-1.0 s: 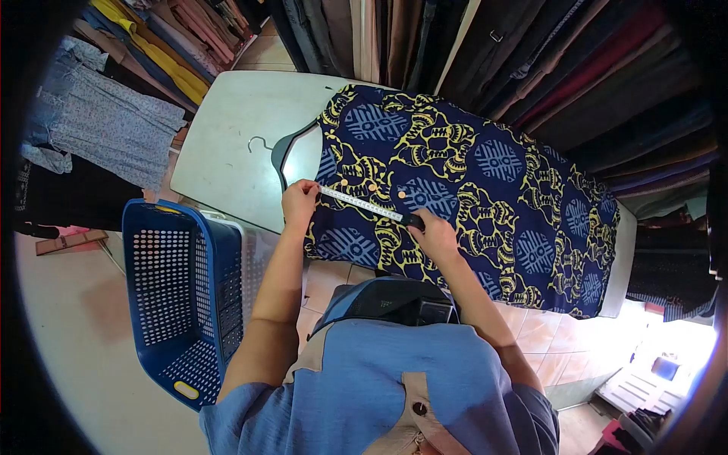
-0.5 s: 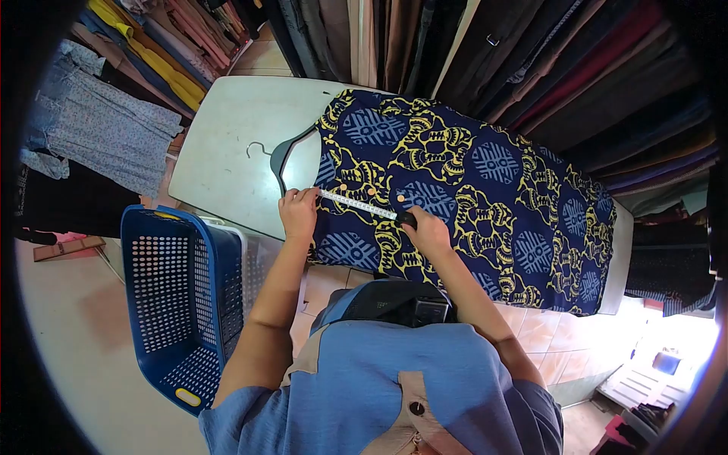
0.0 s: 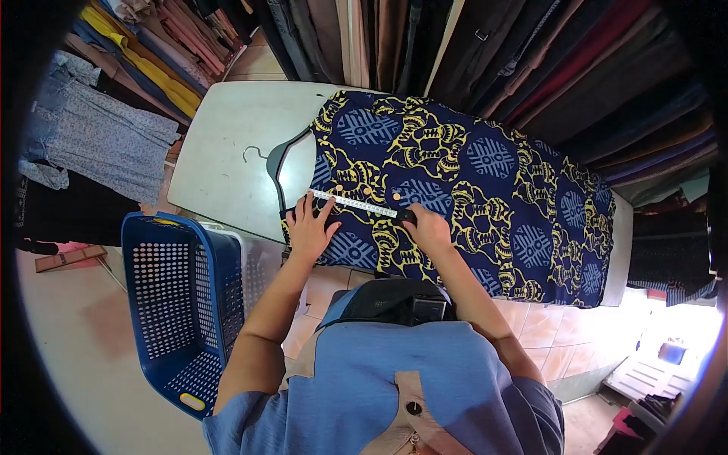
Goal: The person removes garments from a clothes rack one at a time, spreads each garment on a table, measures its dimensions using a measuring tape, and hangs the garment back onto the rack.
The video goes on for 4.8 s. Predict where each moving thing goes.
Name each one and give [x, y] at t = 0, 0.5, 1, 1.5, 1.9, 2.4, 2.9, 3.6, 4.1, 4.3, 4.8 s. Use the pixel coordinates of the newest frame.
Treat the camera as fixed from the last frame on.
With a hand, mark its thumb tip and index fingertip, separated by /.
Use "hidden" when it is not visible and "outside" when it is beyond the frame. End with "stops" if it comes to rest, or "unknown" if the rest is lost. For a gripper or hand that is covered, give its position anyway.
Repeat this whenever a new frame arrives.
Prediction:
retractable measuring tape with strap: [406, 215] [442, 221] [485, 235] [507, 242] [526, 248] [545, 253] [567, 258] [595, 267] [611, 271] stops
left hand: [337, 223]/[332, 198] [349, 227]/[332, 199] [358, 236]/[352, 204] [366, 236]/[352, 203] [378, 242]/[376, 208] [384, 241]/[376, 207] [385, 239]/[375, 208] [384, 231]/[372, 209] unknown
right hand: [406, 224]/[413, 214] [442, 229]/[446, 219] [483, 242]/[486, 231] [505, 250]/[509, 238] [524, 255]/[528, 243] [544, 260]/[548, 249] [565, 265]/[568, 254] [593, 273]/[596, 263] [609, 277]/[612, 268] stops

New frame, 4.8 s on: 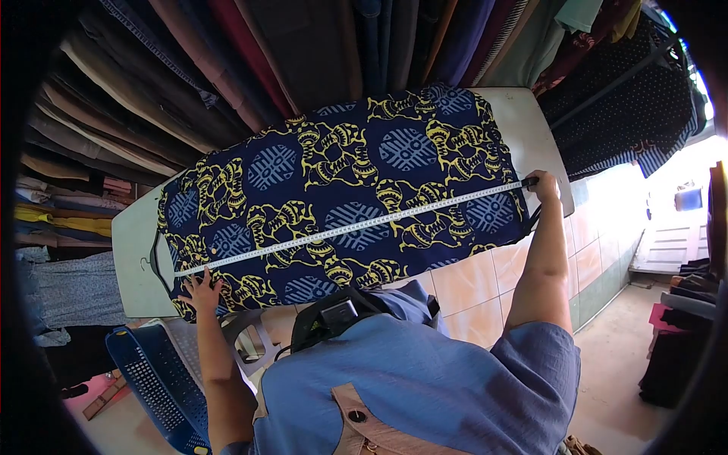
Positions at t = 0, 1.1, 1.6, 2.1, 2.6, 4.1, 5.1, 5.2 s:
navy and yellow patterned dress on a black hanger: [321, 205] [321, 205] [321, 205] [323, 202] [254, 242] [343, 228] [560, 262] [564, 256]
retractable measuring tape with strap: [530, 182] [531, 182] [494, 191] [502, 163] [549, 100] [422, 175] stops
right hand: [531, 189]/[528, 178] [532, 191]/[528, 179] [494, 198]/[492, 186] [497, 172]/[498, 154] [540, 99]/[549, 83] [518, 349]/[545, 338] [652, 295]/[654, 294] [655, 291]/[657, 288]

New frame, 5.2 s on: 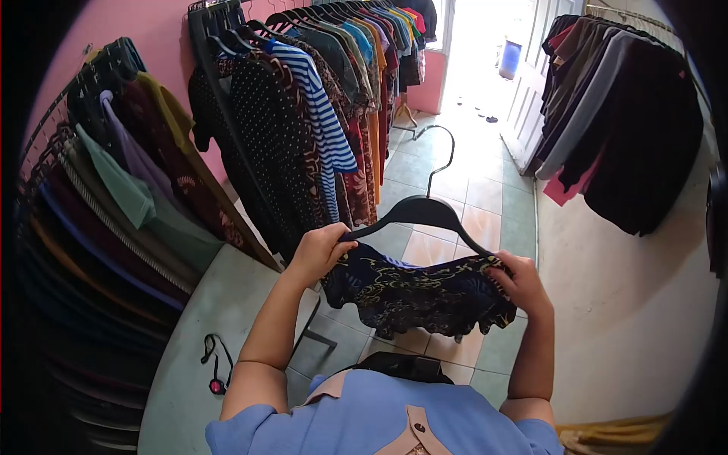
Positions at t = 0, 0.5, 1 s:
navy and yellow patterned dress on a black hanger: [417, 293] [436, 194] [428, 154]
left hand: [356, 244]/[346, 239] [408, 144]/[399, 143] [362, 98]/[357, 99]
right hand: [490, 272]/[492, 262] [484, 127]/[486, 115] [471, 112]/[458, 108]

